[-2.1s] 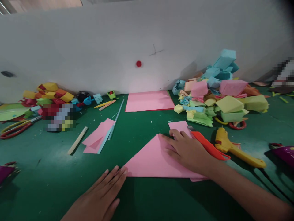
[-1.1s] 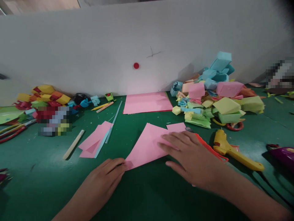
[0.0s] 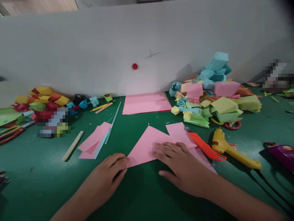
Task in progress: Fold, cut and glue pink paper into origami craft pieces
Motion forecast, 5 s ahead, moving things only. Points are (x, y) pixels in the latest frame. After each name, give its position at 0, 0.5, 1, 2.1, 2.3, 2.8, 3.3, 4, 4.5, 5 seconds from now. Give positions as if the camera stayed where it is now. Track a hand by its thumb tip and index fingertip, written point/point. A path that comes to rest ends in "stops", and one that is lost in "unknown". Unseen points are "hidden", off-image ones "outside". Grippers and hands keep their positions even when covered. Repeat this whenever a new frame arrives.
left hand: (124, 167)/(132, 160) (136, 159)/(143, 146) (139, 163)/(146, 149) (138, 163)/(149, 154) (138, 163)/(149, 154) (137, 164)/(149, 154) (136, 164)/(148, 155) (129, 155)/(138, 153) (125, 157)/(131, 159) (103, 167)/(125, 166)
right hand: (161, 170)/(151, 154) (161, 167)/(154, 154) (161, 167)/(153, 152) (152, 151)/(150, 140) (151, 150)/(149, 139) (151, 150)/(149, 138) (151, 149)/(148, 138) (152, 151)/(149, 137) stops

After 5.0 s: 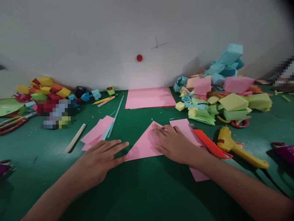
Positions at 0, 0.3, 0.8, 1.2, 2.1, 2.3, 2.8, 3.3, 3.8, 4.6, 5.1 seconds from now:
left hand: (105, 160)/(127, 159) (100, 164)/(124, 159) (97, 166)/(122, 163) (114, 147)/(126, 153) (105, 160)/(122, 165) (106, 158)/(119, 164) (128, 159)/(136, 152) (130, 158)/(136, 153) (122, 168)/(134, 159) (116, 170)/(130, 159) (117, 172)/(131, 162)

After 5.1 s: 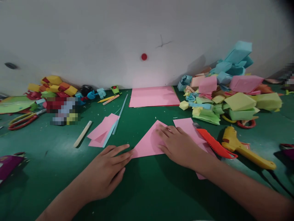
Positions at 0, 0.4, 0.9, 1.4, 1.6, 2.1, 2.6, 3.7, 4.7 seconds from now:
left hand: (122, 167)/(135, 158) (123, 164)/(136, 157) (124, 165)/(136, 158) (123, 165)/(134, 159) (123, 165)/(135, 159) (123, 164)/(135, 157) (122, 163)/(136, 156) (141, 156)/(155, 152) (137, 146)/(138, 135)
right hand: (161, 144)/(156, 131) (160, 144)/(155, 133) (144, 173)/(138, 153) (138, 187)/(136, 155) (147, 182)/(144, 153) (162, 179)/(158, 148) (185, 166)/(183, 140) (166, 171)/(163, 148) (183, 149)/(177, 129)

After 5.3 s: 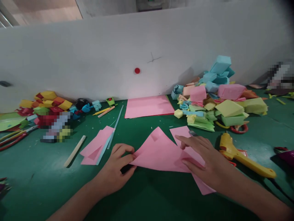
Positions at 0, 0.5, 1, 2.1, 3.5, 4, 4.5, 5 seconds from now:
pink square paper sheet: (159, 153) (158, 156) (157, 158) (172, 161) (154, 158) (155, 159) (152, 161) (151, 160)
left hand: (132, 162)/(135, 163) (132, 165)/(139, 158) (128, 156)/(133, 153) unknown
right hand: (186, 156)/(175, 139) (193, 159)/(188, 169) (192, 158)/(186, 167) (205, 152)/(205, 165) (178, 158)/(187, 165) (182, 158)/(174, 142) (176, 175)/(161, 160) (176, 175)/(161, 157)

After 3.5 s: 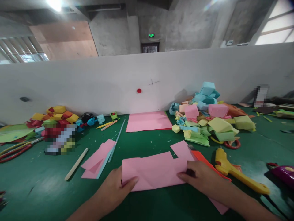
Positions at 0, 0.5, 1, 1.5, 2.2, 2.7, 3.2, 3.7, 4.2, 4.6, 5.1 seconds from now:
left hand: (135, 175)/(137, 164) (142, 188)/(153, 177) (142, 188)/(150, 184) (136, 182)/(144, 178) (129, 174)/(138, 175) (143, 192)/(146, 176) (140, 193)/(154, 179) (141, 198)/(154, 178) (148, 215)/(153, 177) (147, 215)/(153, 178) outside/(154, 179)
right hand: (178, 172)/(187, 180) (181, 173)/(174, 156) (175, 189)/(162, 173) (175, 190)/(161, 170) stops

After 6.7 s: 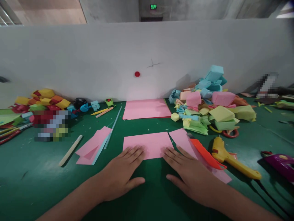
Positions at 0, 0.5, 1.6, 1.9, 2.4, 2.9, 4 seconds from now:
pink square paper sheet: (148, 146) (147, 146) (148, 146) (147, 146) (148, 147) (147, 149) (147, 168)
left hand: (146, 181)/(149, 154) (115, 173)/(124, 156) (131, 162)/(132, 164) (132, 160)/(130, 162) (132, 162)/(129, 140) (130, 161)/(130, 139) (133, 167)/(145, 168)
right hand: (167, 176)/(160, 155) (168, 173)/(159, 156) (168, 171)/(160, 155) (174, 168)/(165, 158) (176, 163)/(169, 145) (179, 161)/(171, 141) (189, 218)/outside

